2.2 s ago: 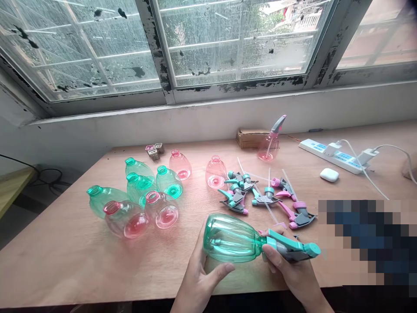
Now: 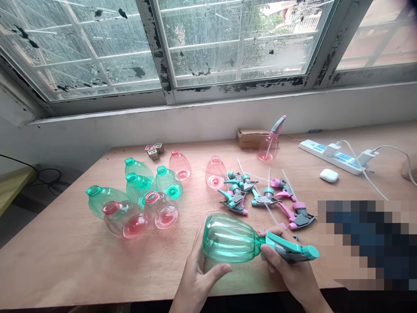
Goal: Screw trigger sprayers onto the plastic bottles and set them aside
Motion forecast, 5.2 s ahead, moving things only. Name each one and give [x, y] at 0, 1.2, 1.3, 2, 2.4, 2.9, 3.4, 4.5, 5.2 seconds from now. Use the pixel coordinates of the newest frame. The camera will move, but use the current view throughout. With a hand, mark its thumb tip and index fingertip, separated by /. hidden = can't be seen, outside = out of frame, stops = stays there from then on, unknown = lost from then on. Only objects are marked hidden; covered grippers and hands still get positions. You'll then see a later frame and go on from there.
right hand: [260, 242]/[260, 246] [261, 242]/[261, 241] [260, 242]/[262, 241] [261, 241]/[260, 238] [261, 242]/[261, 245] [261, 243]/[260, 246] [259, 243]/[260, 247] [261, 242]/[260, 238] [260, 242]/[261, 247]

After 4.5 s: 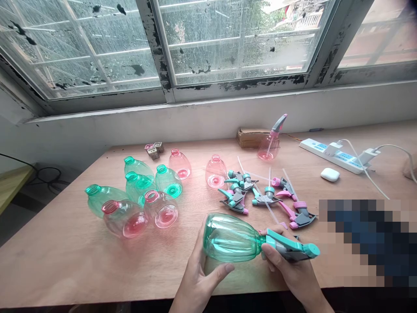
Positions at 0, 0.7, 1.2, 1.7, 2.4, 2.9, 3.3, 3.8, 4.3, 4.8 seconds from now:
right hand: [261, 241]/[261, 237] [261, 242]/[261, 246] [261, 241]/[260, 237] [260, 241]/[260, 239] [261, 242]/[261, 244] [263, 241]/[262, 245] [263, 242]/[263, 246] [264, 238]/[265, 236] [264, 240]/[264, 241] [261, 242]/[261, 246]

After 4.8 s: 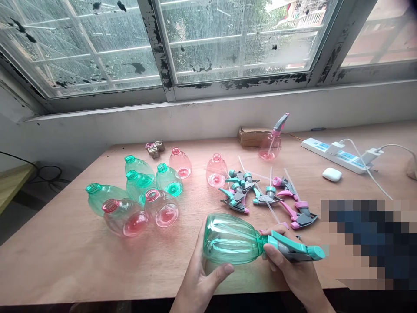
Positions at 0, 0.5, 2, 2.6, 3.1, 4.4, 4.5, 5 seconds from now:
left hand: [228, 259]/[210, 217] [232, 267]/[205, 216] [233, 265]/[208, 216] [230, 260]/[209, 217] [230, 260]/[209, 217] [230, 265]/[209, 218] [229, 262]/[209, 218] [228, 259]/[212, 218]

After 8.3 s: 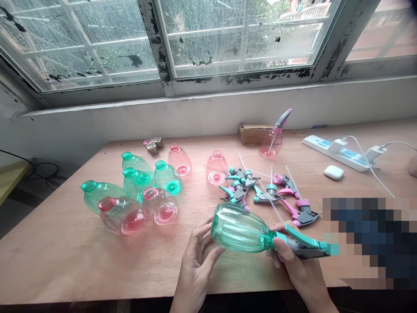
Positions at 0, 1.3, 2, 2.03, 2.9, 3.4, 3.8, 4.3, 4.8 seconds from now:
teal and grey trigger sprayer: [304, 244] [298, 247] [299, 247] [299, 247] [296, 249] stops
left hand: [221, 244]/[215, 229] [221, 249]/[210, 222] [214, 238]/[213, 219] [214, 238]/[213, 218] [219, 240]/[215, 218] [218, 242]/[211, 225] [218, 242]/[211, 217] [220, 243]/[212, 217] [218, 238]/[213, 217]
right hand: [271, 236]/[270, 234] [265, 240]/[267, 244] [265, 240]/[269, 244] [265, 240]/[268, 244] [263, 241]/[267, 237] stops

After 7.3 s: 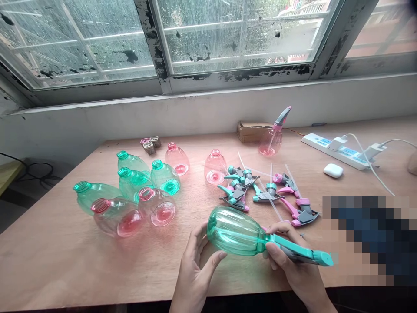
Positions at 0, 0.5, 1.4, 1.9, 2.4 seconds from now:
green translucent plastic bottle: [235, 231] [232, 235] outside [248, 303] [302, 159]
teal and grey trigger sprayer: [297, 251] [302, 276] outside [354, 217] [363, 132]
left hand: [223, 247]/[212, 224] [221, 256]/[209, 224] [189, 312]/[222, 290] [202, 266]/[226, 271] [252, 264]/[255, 252]
right hand: [263, 240]/[268, 237] [261, 256]/[266, 245] [282, 299]/[278, 298] unknown

